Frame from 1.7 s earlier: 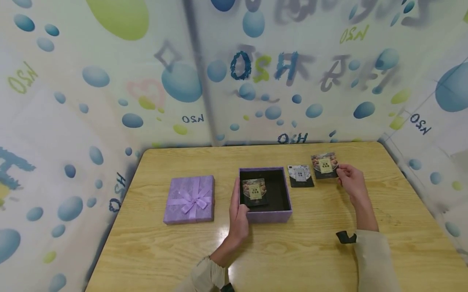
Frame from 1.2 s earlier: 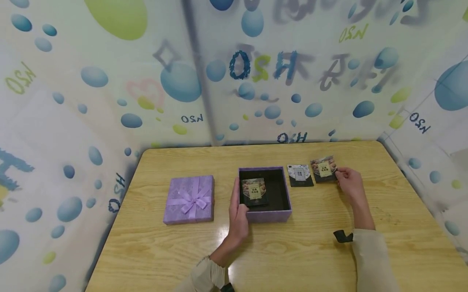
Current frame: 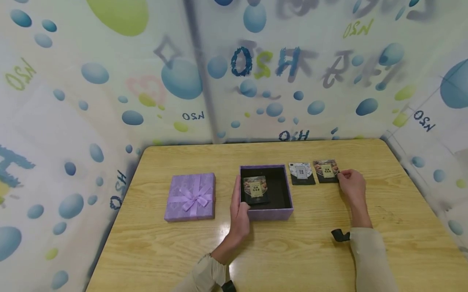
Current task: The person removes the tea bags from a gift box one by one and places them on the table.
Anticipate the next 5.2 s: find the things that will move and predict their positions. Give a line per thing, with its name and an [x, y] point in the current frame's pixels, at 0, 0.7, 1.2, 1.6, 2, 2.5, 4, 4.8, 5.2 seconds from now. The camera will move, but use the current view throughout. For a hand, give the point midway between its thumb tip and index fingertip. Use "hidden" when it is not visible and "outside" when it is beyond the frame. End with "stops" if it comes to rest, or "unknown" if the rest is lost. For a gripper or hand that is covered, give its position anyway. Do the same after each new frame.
right hand: [336, 174] [337, 175] [336, 175] [337, 175] [337, 175] [336, 173] [322, 165] [307, 165] [299, 167]

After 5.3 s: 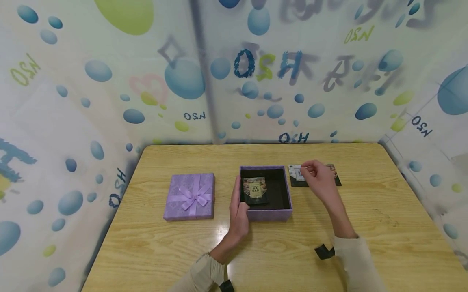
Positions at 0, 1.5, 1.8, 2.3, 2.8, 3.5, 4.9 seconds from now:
right hand: [298, 168] [268, 180] [263, 182] [257, 187] [255, 185] [253, 187] [253, 191]

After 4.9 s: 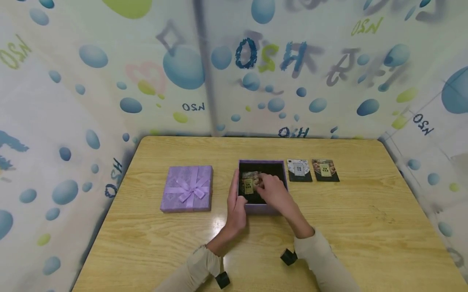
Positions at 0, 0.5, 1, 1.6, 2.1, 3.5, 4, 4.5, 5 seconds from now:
black tea bag with pale yellow label: [250, 186] [249, 184] [249, 181] [253, 179] [258, 176] [289, 162] [298, 160] [308, 158] [316, 158]
right hand: [251, 185] [250, 181] [250, 177] [259, 175] [267, 174] [298, 159] [307, 156] [317, 153] [325, 153]

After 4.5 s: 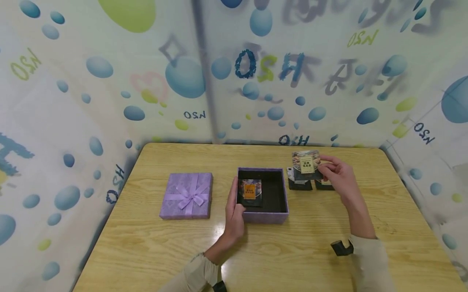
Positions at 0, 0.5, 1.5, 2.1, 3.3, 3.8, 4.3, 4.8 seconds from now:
black tea bag with pale yellow label: [307, 165] [315, 165] [330, 167] [339, 168] [351, 174] stops
right hand: [316, 161] [324, 160] [336, 163] [345, 166] [355, 171] [359, 174] stops

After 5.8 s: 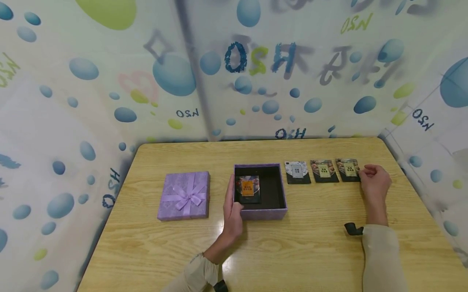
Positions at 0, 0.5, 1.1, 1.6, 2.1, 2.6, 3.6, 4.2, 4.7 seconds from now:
right hand: [360, 168] [362, 167] [359, 162] [352, 158] [346, 156] [330, 156] [291, 166] [275, 171] [265, 177]

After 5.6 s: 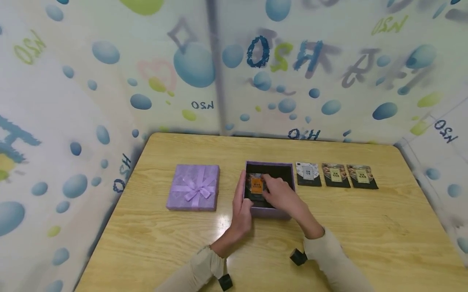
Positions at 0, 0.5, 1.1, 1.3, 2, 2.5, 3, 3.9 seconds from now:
black tea bag with orange label: [256, 187] [256, 187] [255, 185] [255, 185] [256, 185] [260, 181] [263, 182] [286, 179]
right hand: [258, 184] [256, 182] [256, 183] [257, 178] [259, 175] [264, 171] [268, 172] [293, 168]

